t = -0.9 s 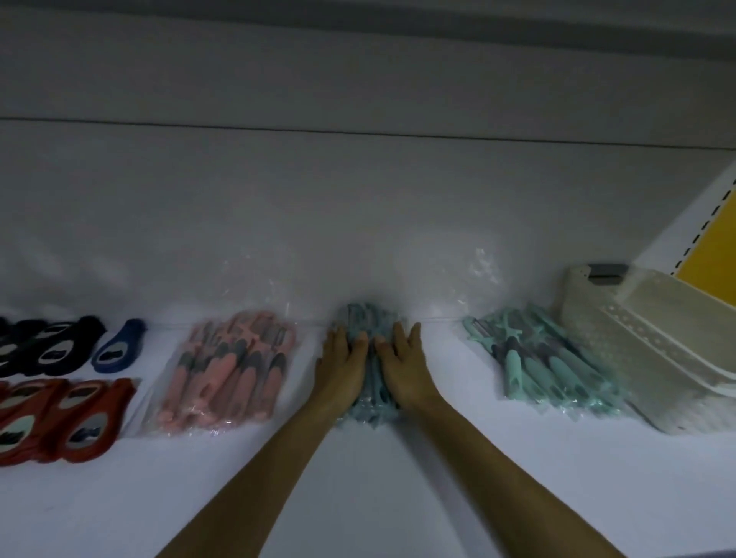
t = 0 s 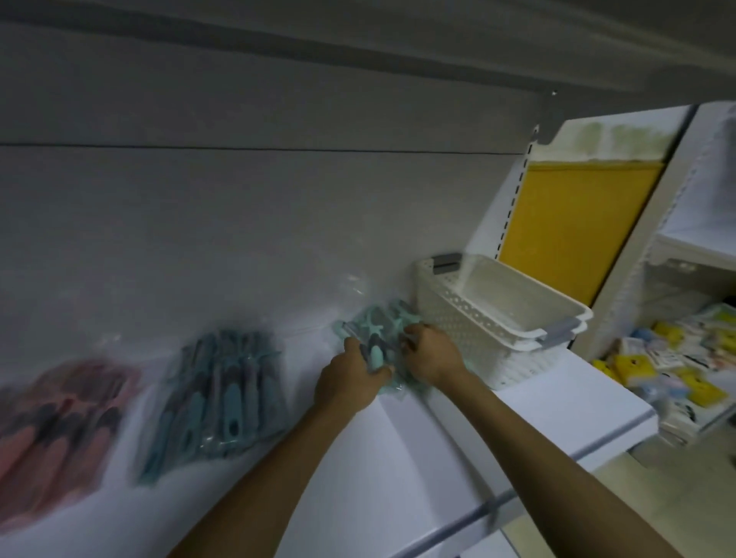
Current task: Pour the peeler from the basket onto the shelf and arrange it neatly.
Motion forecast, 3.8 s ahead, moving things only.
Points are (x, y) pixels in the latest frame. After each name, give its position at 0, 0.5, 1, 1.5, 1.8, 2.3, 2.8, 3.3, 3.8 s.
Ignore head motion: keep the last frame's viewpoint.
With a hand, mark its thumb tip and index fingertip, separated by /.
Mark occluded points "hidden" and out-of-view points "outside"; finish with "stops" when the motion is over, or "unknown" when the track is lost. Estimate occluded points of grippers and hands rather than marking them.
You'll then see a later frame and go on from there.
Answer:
bunch of mint green peelers in plastic wrappers: (385, 343) (383, 362) (390, 375) (414, 361) (431, 364) (438, 366) (430, 368) (384, 361) (363, 354)
left hand: (390, 367)/(358, 349) (370, 361)/(353, 365) (396, 369)/(391, 369) (429, 377)/(411, 330) (447, 376)/(424, 330) (460, 392)/(429, 324) (449, 398)/(423, 335) (401, 315)/(366, 323) (393, 367)/(358, 335)
right hand: (404, 344)/(406, 342) (402, 333)/(407, 335) (376, 334)/(385, 361) (416, 351)/(427, 311) (442, 343)/(426, 321) (508, 309)/(447, 301) (483, 323)/(437, 312) (384, 286)/(368, 313) (390, 342)/(386, 322)

